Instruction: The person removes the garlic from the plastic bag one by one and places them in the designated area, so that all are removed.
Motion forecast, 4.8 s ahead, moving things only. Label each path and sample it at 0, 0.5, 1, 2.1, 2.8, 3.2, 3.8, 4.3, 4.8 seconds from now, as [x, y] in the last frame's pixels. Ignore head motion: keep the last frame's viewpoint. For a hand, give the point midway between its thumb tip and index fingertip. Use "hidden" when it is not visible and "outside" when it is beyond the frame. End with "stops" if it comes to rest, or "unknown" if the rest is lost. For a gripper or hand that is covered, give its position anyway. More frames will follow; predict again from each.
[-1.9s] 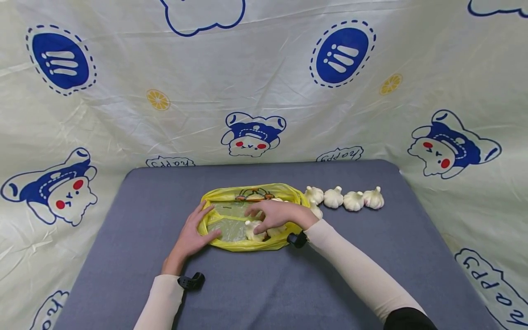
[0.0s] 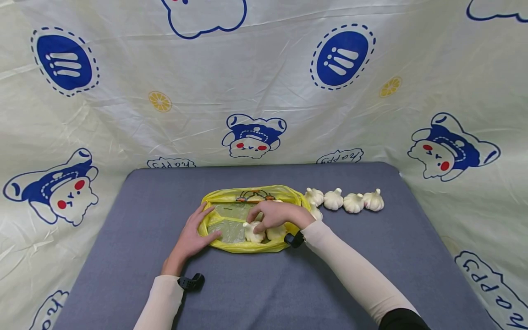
white garlic bulb: [255, 232] [254, 229] [258, 217] [311, 207] [333, 209] [337, 212] [334, 217] stops
right hand: [260, 227] [260, 223] [268, 211] [325, 204] [347, 207] [352, 211] [347, 214] stops

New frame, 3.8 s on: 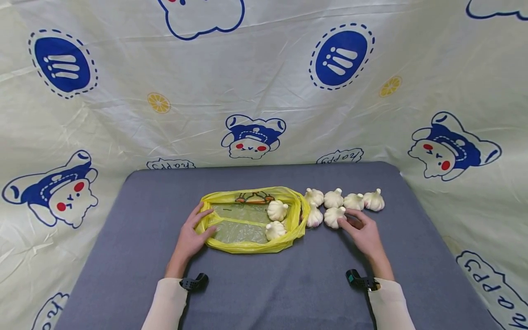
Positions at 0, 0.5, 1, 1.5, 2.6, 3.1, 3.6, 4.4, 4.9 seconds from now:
white garlic bulb: [277, 211] [277, 211] [277, 211] [277, 211] [277, 211] [277, 211] [270, 211] [262, 211] [263, 213]
right hand: [347, 214] [346, 212] [346, 211] [346, 208] [311, 198] [290, 202] [281, 204] [268, 206] [270, 209]

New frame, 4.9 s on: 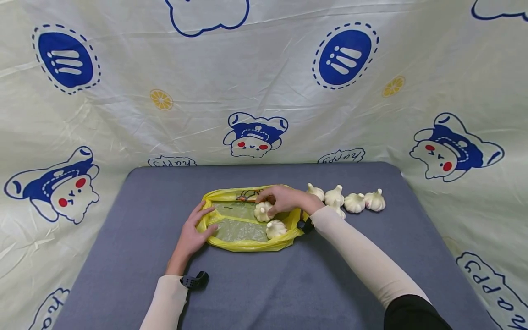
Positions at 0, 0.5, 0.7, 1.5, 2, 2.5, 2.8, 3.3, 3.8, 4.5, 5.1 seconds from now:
white garlic bulb: [264, 212] [264, 212] [264, 212] [264, 204] [276, 200] [301, 204] [319, 204] [341, 203] [354, 208] [358, 216] [356, 219]
right hand: [271, 208] [271, 209] [271, 209] [273, 201] [286, 197] [312, 202] [331, 203] [352, 202] [365, 207] [371, 214] [369, 216]

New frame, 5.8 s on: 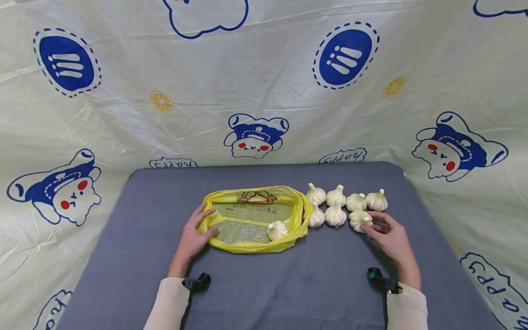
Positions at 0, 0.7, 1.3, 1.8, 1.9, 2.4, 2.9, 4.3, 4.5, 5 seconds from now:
right hand: [371, 218] [368, 217] [372, 213] [362, 203] [357, 202] [318, 207] [299, 208] [284, 220] [284, 221] [285, 227]

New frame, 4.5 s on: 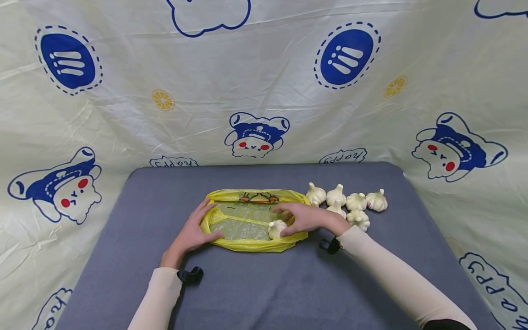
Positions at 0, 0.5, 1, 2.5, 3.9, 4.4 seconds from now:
white garlic bulb: [278, 230] [278, 230] [278, 230] [286, 214] [339, 203] [367, 206]
right hand: [284, 221] [285, 226] [286, 228] [297, 210] [353, 203] [379, 207]

